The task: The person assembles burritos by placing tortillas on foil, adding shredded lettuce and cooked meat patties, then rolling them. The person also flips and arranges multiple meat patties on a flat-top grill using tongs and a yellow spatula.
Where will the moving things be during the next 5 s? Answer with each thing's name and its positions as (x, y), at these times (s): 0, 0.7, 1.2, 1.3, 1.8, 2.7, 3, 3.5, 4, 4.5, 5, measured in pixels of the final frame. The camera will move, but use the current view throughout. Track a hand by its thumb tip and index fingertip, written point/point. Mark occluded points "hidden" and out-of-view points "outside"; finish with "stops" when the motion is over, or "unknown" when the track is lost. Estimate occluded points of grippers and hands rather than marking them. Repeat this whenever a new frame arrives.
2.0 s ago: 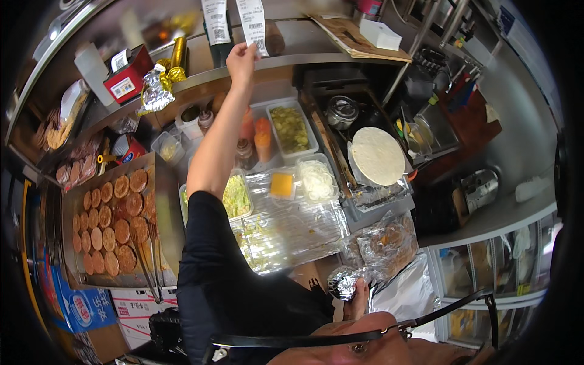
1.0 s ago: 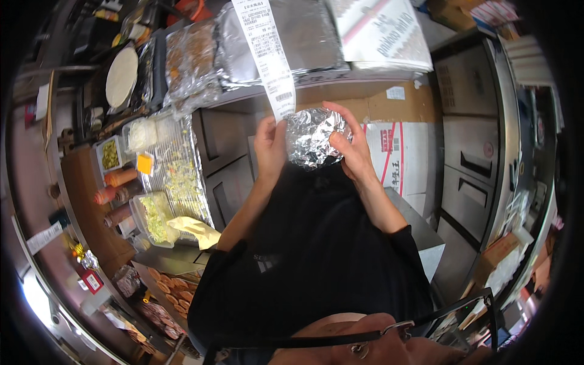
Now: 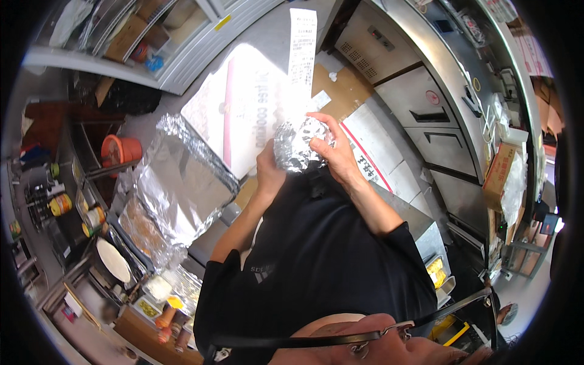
white order receipt: (302, 57) (448, 28) hidden hidden hidden hidden hidden hidden hidden hidden hidden
foil-wrapped food parcel: (302, 144) (424, 49) hidden hidden hidden hidden hidden hidden hidden hidden hidden
flour tortilla: (113, 261) (113, 261) (113, 261) (113, 261) (113, 261) (113, 261) (115, 257) (109, 258) (108, 254) (90, 240) (69, 254)
aluminum foil sheet: (131, 287) (131, 287) (131, 287) (131, 287) (131, 287) (131, 287) (131, 287) (123, 270) (116, 273) (114, 268) (113, 265)
left hand: (295, 152)/(286, 135) (337, 110)/(333, 101) (307, 187)/(301, 186) (315, 201)/(311, 202) (296, 203)/(290, 203) (207, 290)/(205, 289) (170, 295)/(167, 294) (135, 268)/(130, 266) (126, 278)/(122, 275) (129, 281)/(126, 278) (126, 274)/(121, 275)
right hand: (310, 141)/(308, 117) (433, 50)/(430, 47) (408, 24)/(408, 24) (405, 20)/(405, 20) (391, 26)/(390, 21) (128, 265)/(126, 263) (134, 260)/(130, 258) (114, 263)/(113, 261) (100, 261)/(100, 259) (74, 252)/(73, 249) (56, 278)/(56, 275)

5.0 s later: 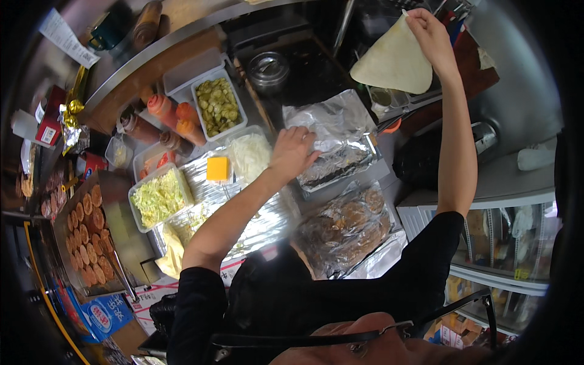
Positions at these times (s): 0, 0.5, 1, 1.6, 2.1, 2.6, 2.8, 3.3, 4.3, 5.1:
flour tortilla: (396, 62) (255, 197) (227, 221) (227, 224) (224, 226) (216, 229) stops
handful of shredded lettuce: hidden hidden hidden hidden hidden hidden (180, 194) (175, 183) (222, 228) (211, 232)
left hand: (315, 149)/(317, 136) (225, 222)/(229, 209) (218, 248)/(216, 248) (221, 252)/(221, 255) (217, 256)/(216, 259) (169, 237)/(164, 233) (168, 227)/(162, 221) (163, 240)/(155, 233) (219, 241)/(212, 229) (212, 257)/(209, 247)
right hand: (410, 19)/(407, 17) (255, 164)/(253, 160) (260, 212)/(260, 205) (349, 147)/(352, 151) (235, 182)/(232, 176) (187, 186)/(184, 185) (189, 193)/(180, 189) (181, 189)/(179, 181) (242, 226)/(237, 217) (184, 199)/(180, 195)

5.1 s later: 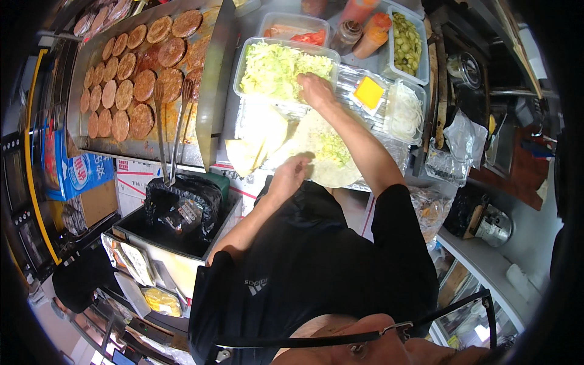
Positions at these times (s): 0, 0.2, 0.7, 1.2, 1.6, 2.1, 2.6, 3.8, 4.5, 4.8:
metal tongs: (172, 132) (172, 132) (172, 132) (172, 132) (172, 132) (170, 132) (175, 73) (234, 48) (341, 201) (356, 197)
cooked meat patty: (172, 52) (172, 52) (172, 52) (172, 52) (172, 52) (172, 52) (172, 52) (181, 34) (333, 152) (334, 151)
handful of shredded lettuce: (300, 89) (307, 85) (333, 144) (333, 141) hidden hidden hidden hidden hidden hidden
left hand: (303, 171)/(306, 159) (297, 171)/(298, 162) (311, 164)/(311, 150) (315, 167)/(315, 154) (204, 190)/(209, 189) (182, 175)/(181, 169) (198, 179)/(202, 168) (199, 181)/(199, 171) (250, 201)/(256, 193) (255, 205)/(260, 198)
right hand: (306, 92)/(303, 85) (308, 87)/(307, 81) (338, 153)/(340, 145) (342, 159)/(344, 148) (319, 155)/(323, 148) (221, 192)/(216, 174) (197, 120)/(206, 100) (252, 70)/(255, 70) (344, 225)/(341, 220) (353, 225)/(359, 218)

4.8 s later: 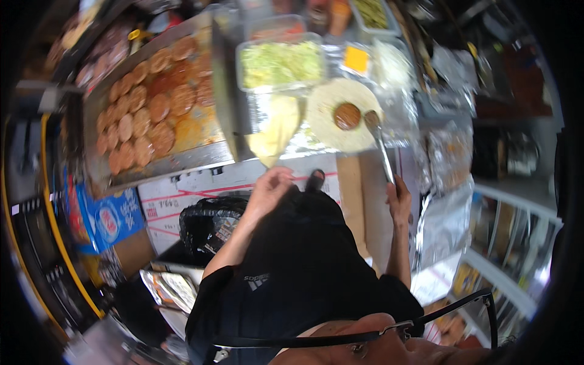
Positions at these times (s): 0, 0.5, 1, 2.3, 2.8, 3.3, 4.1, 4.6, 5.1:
metal tongs: (382, 153) (239, 123) (190, 138) stops
tomato slice: hidden hidden hidden (297, 41) (306, 18) (350, 113) (361, 98) stops
left hand: (289, 181)/(292, 173) (248, 159)/(251, 147) (219, 166)/(217, 159) (207, 179)/(198, 174) (205, 178)/(196, 173) (279, 145)/(278, 135) (331, 147)/(330, 132) (335, 124)/(337, 118) (345, 120)/(351, 113)
right hand: (389, 184)/(392, 178) (264, 145)/(263, 140) (216, 166)/(222, 158) (309, 38)/(307, 37) (308, 31)/(307, 23) (358, 116)/(361, 112) (358, 151)/(359, 148) (361, 136)/(365, 133) (361, 128)/(365, 126)

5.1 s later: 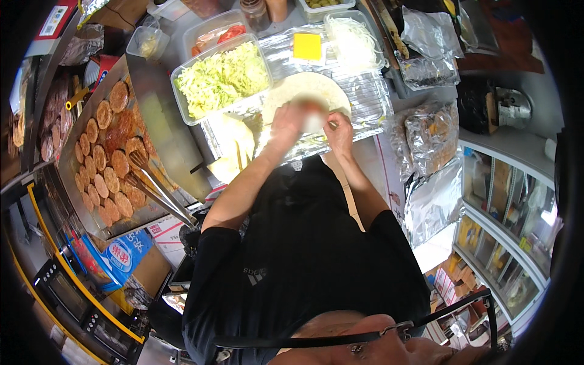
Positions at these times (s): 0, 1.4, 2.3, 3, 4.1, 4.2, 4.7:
left hand: (304, 121)/(308, 112) (315, 121)/(312, 110) (291, 129)/(287, 123) (305, 132)/(307, 119) stops
right hand: (325, 121)/(328, 119) (318, 126)/(324, 127) (312, 133)/(305, 121) (320, 133)/(319, 134) (322, 117)/(318, 113) (319, 101)/(316, 95) (294, 96)/(290, 92)

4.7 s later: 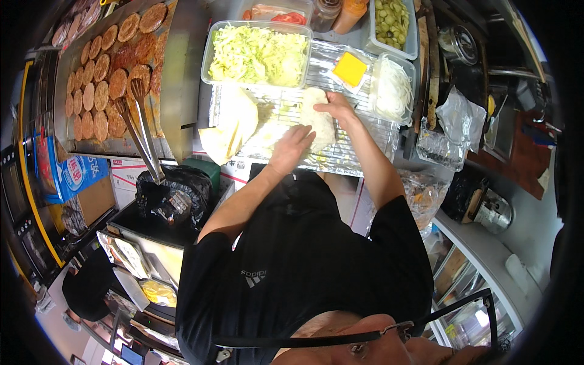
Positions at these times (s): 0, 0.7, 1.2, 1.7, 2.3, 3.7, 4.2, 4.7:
flour tortilla: (317, 119) (310, 123) (315, 109) (446, 126) (465, 123) hidden hidden hidden
metal tongs: (143, 133) (143, 133) (143, 133) (143, 133) (143, 133) (141, 144) (113, 141) (140, 131)
left hand: (305, 147)/(313, 132) (297, 142)/(292, 127) (299, 111)/(292, 92) (360, 135)/(366, 118) (312, 150)/(314, 138) (175, 171)/(181, 163) (174, 188)/(178, 184) (188, 172)/(189, 171)
right hand: (314, 106)/(312, 100) (305, 149)/(308, 130) (316, 122)/(323, 113) (453, 133)/(453, 123) (476, 128)/(480, 125) (192, 177)/(189, 162) (155, 167)/(155, 141) (188, 151)/(194, 129)

